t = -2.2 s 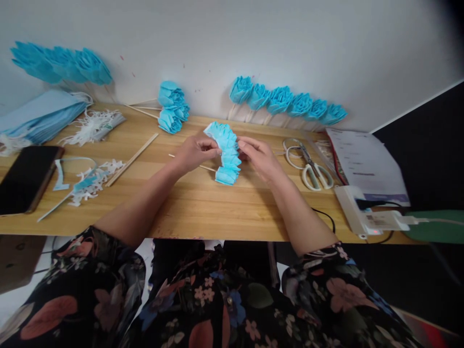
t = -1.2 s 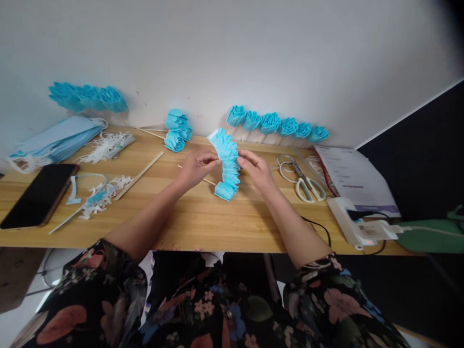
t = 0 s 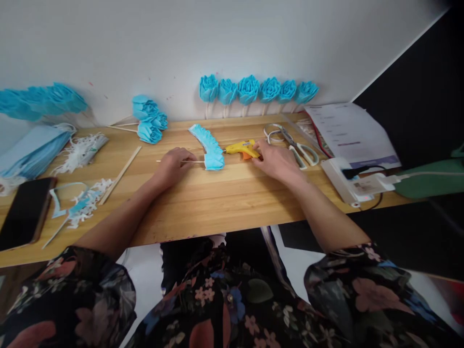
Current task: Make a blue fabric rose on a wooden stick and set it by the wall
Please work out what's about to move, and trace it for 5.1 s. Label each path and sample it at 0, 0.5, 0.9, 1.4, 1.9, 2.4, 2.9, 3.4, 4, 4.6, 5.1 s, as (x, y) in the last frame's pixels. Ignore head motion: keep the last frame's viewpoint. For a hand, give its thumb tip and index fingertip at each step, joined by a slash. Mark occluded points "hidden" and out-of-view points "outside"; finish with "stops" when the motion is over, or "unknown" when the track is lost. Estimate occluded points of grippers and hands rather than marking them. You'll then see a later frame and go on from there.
blue fabric rose on wooden stick: (212, 152) (201, 166) (200, 167) (201, 168) (201, 167) (200, 168) (200, 170) (200, 168) (199, 167) (200, 164) (195, 170)
yellow hot glue gun: (245, 149) (251, 148) (245, 153) (262, 150) stops
left hand: (193, 162)/(195, 164) (179, 171)/(180, 174) (179, 171)/(181, 177) (179, 172)/(181, 178) (179, 172)/(181, 177) (179, 174)/(180, 178) (178, 175)/(180, 180) (179, 174)/(181, 178) (180, 174)/(182, 177) (181, 172)/(184, 175) (175, 175)/(177, 179)
right hand: (254, 160)/(255, 149) (253, 146)/(256, 146) (211, 136)/(214, 139) (202, 136)/(203, 133) (217, 160)/(204, 164) (215, 174)/(195, 172) (215, 175)/(193, 172) (215, 166)/(198, 167) (202, 182)/(197, 180) (209, 160)/(202, 160) (213, 155)/(205, 156)

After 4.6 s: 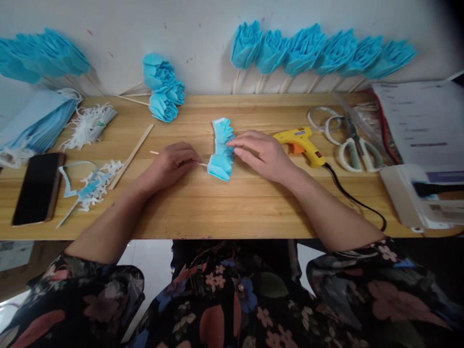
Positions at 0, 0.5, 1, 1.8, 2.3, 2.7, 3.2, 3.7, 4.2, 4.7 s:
blue fabric rose on wooden stick: (221, 155) (215, 161) (212, 162) (217, 155) (213, 155) (214, 154) (212, 154) stops
left hand: (198, 162)/(200, 165) (190, 166)/(193, 169) (190, 166)/(191, 168) (190, 165)/(192, 167) (191, 165)/(193, 167) (191, 165)/(192, 167) (190, 163)/(192, 165) (190, 162)/(191, 166) (193, 166)/(192, 162) (197, 168)/(204, 165)
right hand: (235, 152)/(224, 150) (240, 145)/(229, 145) (233, 133)/(230, 134) (230, 121)/(235, 131) (214, 148)/(216, 153) (220, 144)/(221, 149) (216, 149)/(218, 157) (214, 152)/(216, 159) (210, 163)/(214, 161) (210, 165)/(215, 161)

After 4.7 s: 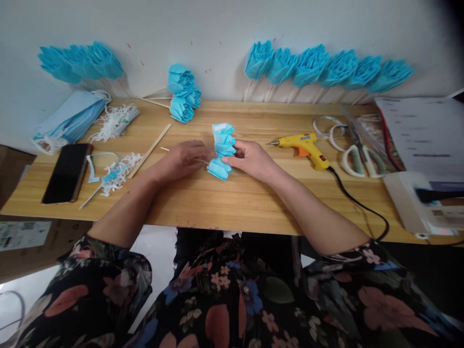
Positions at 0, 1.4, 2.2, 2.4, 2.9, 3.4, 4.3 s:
blue fabric rose on wooden stick: (222, 154) (220, 160) (221, 164) (220, 166) (219, 168) (220, 166) (220, 163)
left hand: (209, 163)/(215, 162) (209, 161)/(211, 158) (210, 167)/(217, 167) (211, 165)/(214, 169) (209, 163)/(213, 161) (208, 162)/(217, 159) (215, 154)/(217, 149)
right hand: (222, 160)/(226, 158) (220, 165)/(232, 168) (226, 152)/(224, 160) (226, 158)/(221, 162) (225, 168)/(219, 167) (228, 167)/(218, 152) (225, 159)/(220, 153)

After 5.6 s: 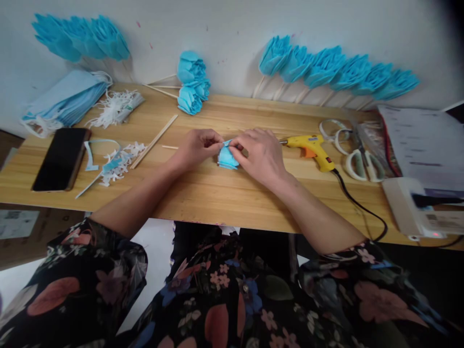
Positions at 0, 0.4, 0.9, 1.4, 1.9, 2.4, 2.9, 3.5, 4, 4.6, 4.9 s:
left hand: (225, 146)/(222, 150) (225, 147)/(222, 151) (227, 147)/(223, 151) (226, 143)/(222, 147) (231, 138)/(226, 139) (230, 141)/(226, 141) (229, 132)/(228, 136) (232, 134)/(231, 137) (233, 136)/(233, 137) (234, 136)/(234, 139) (230, 133)/(231, 137)
right hand: (230, 146)/(231, 151) (229, 146)/(229, 150) (231, 147)/(228, 152) (242, 139)/(240, 141) stops

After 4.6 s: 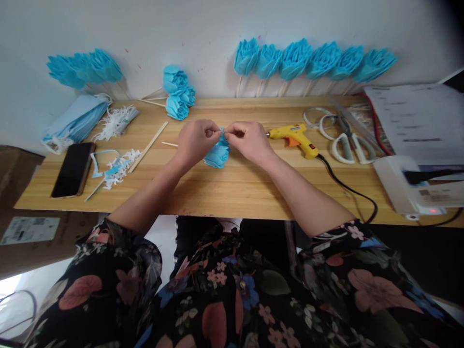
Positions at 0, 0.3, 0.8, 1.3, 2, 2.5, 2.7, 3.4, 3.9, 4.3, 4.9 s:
left hand: (216, 134)/(218, 137) (213, 132)/(215, 136) (130, 128)/(131, 135) (125, 146)/(119, 146) (197, 153)/(205, 149) (201, 151)/(212, 148) (200, 151)/(214, 151) (204, 154)/(217, 157) (206, 151)/(215, 157) (203, 153)/(210, 146) (204, 154)/(215, 150)
right hand: (225, 135)/(221, 138) (226, 134)/(223, 137) (228, 131)/(224, 134) (228, 131)/(226, 134) (223, 133)/(221, 129) (224, 139)/(227, 144) (224, 139)/(230, 145) (222, 143)/(226, 151) (219, 148)/(210, 147) (219, 152)/(213, 149) (220, 151)/(213, 151)

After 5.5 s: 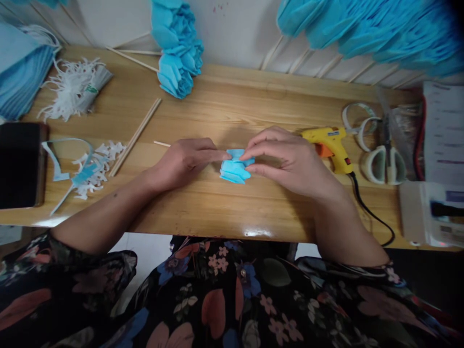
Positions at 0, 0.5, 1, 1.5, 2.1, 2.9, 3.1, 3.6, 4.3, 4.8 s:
blue fabric rose on wooden stick: (235, 167) (234, 168) (236, 162) (244, 160) (252, 149) (253, 94) (281, 127) (314, 119) (302, 93) (284, 123)
left hand: (215, 159)/(229, 161) (215, 159)/(230, 164) (217, 158)/(234, 152) (228, 155)/(237, 152) (237, 142)/(242, 143) (247, 91)/(228, 101) (267, 116)/(248, 116) (268, 135)/(250, 151) (259, 131)/(245, 132) (257, 143)/(244, 143)
right hand: (245, 168)/(238, 164) (246, 166)/(239, 169) (249, 159)/(236, 156) (256, 153)/(246, 152) (263, 148)/(254, 149) (270, 164)/(293, 49) (265, 182)/(295, 31) (298, 165)/(317, 34) (300, 149)/(332, 27) (265, 168)/(324, 38)

